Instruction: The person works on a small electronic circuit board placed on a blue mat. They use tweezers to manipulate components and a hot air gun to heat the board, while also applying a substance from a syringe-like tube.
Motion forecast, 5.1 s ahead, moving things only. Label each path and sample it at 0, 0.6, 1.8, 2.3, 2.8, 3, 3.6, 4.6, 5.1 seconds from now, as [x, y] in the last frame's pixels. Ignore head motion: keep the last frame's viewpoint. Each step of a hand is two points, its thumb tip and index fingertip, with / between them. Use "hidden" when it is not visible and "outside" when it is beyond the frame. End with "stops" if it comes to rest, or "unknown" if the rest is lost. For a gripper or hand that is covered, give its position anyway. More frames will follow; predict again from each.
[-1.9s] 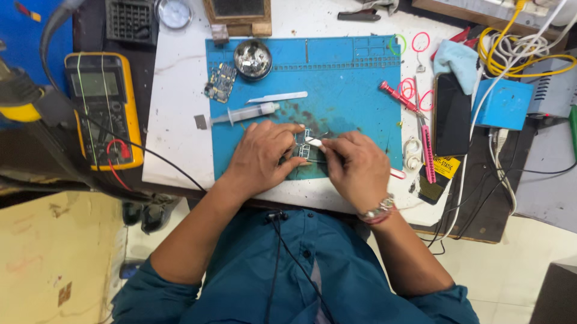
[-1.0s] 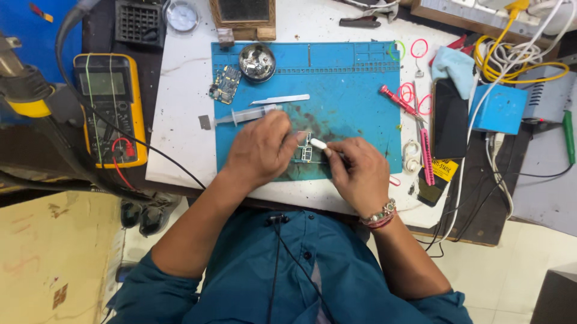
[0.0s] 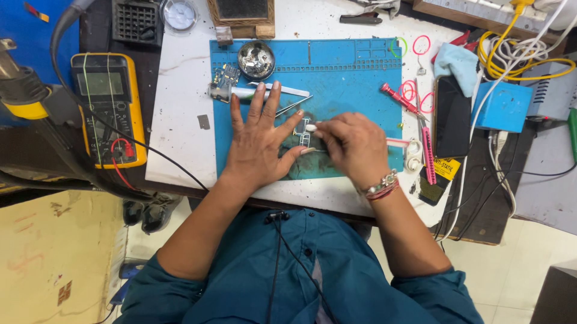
red and white toothbrush: [313, 129] [313, 124] [301, 127] [305, 132] [309, 125] [309, 119] [311, 127] [308, 119] [325, 115]
small circuit board with silver shield frames: [305, 135] [303, 129] [301, 130] [302, 124] [303, 128] [303, 126] [303, 128] [294, 124] [302, 125]
silver tweezers: [283, 89] [283, 89] [283, 89] [283, 89] [283, 89] [283, 89] [283, 89] [275, 82] [270, 79]
silver tweezers: [293, 105] [292, 101] [292, 101] [292, 101] [292, 101] [292, 101] [292, 101] [280, 98] [281, 80]
left hand: [306, 152]/[302, 114] [305, 146]/[300, 109] [301, 146]/[299, 110] [301, 143]/[297, 106] [304, 144]/[299, 108] [304, 143]/[300, 107] [304, 145]/[299, 109] [299, 143]/[287, 100] [305, 144]/[293, 109]
right hand: [317, 132]/[321, 128] [318, 126]/[319, 122] [314, 133]/[309, 127] [316, 135]/[318, 132] [318, 129]/[321, 126] [315, 124]/[318, 122] [316, 131]/[321, 128] [315, 123]/[317, 120] [329, 117]/[332, 111]

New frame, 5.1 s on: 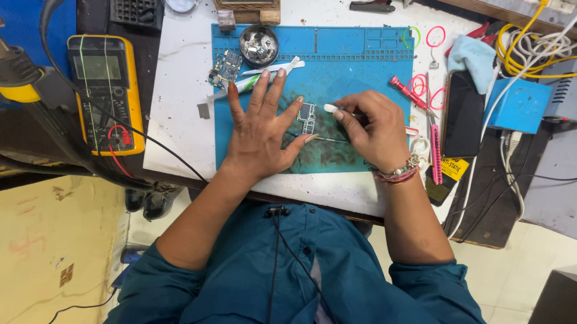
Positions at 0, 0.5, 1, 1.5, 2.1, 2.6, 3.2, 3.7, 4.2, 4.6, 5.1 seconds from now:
red and white toothbrush: [332, 109] [312, 118] [323, 115] [387, 95] stops
right hand: [337, 112]/[340, 106] [320, 124]/[323, 121] [329, 121]/[334, 120] [326, 119]/[326, 105] [321, 121]/[321, 112] [324, 117]/[328, 113] [321, 121]/[325, 116] [324, 121]/[333, 122] [331, 114]/[337, 115] [324, 109]/[327, 107] [357, 129]/[358, 126]

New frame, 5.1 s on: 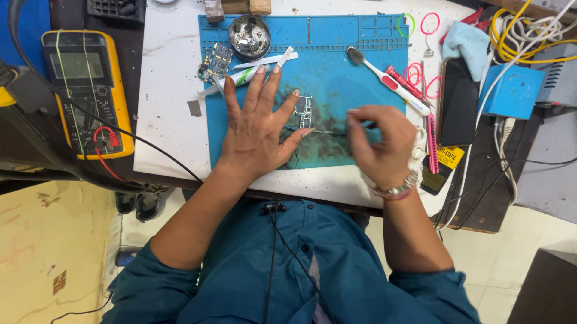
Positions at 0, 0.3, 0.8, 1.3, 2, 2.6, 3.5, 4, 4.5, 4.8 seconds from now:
pink-handled craft knife: [432, 140] [429, 122] [424, 123] [425, 129] [438, 130] [434, 136] [428, 143] [452, 153] [480, 164] [500, 173]
red precision screwdriver: [408, 86] [408, 86] [404, 85] [415, 87] [424, 82] [425, 73] [407, 84] stops
left hand: [308, 132]/[295, 93] [307, 132]/[296, 94] [308, 132]/[298, 96] [309, 133]/[297, 99] [308, 134]/[297, 104] [306, 135]/[299, 111] stops
right hand: [355, 120]/[356, 116] [437, 122]/[440, 120] [423, 125]/[432, 128] [427, 131]/[432, 128] [436, 125]/[440, 121] [436, 105]/[440, 96] [431, 84]/[436, 76] [419, 121]/[425, 121] [426, 125]/[418, 107] [439, 127]/[431, 105]

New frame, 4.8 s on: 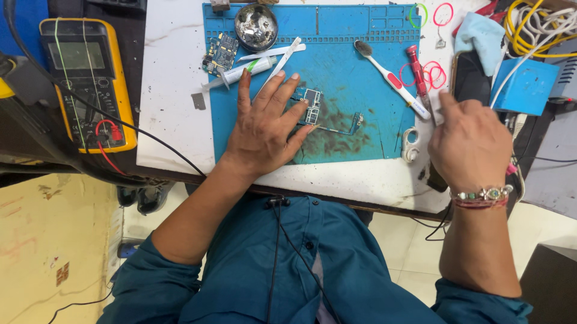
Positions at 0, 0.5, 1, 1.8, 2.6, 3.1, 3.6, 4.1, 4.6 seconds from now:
pink-handled craft knife: [511, 168] [328, 104] [325, 104] [323, 103] [324, 103] [325, 103] [351, 91] [324, 105] [323, 104]
right hand: [449, 120]/[441, 98] [340, 113]/[335, 108] [332, 111]/[332, 106] [330, 111]/[330, 105] [330, 112]/[331, 105] [334, 110]/[335, 105] [357, 99]/[360, 91] [330, 114]/[330, 107] [329, 114]/[331, 107]

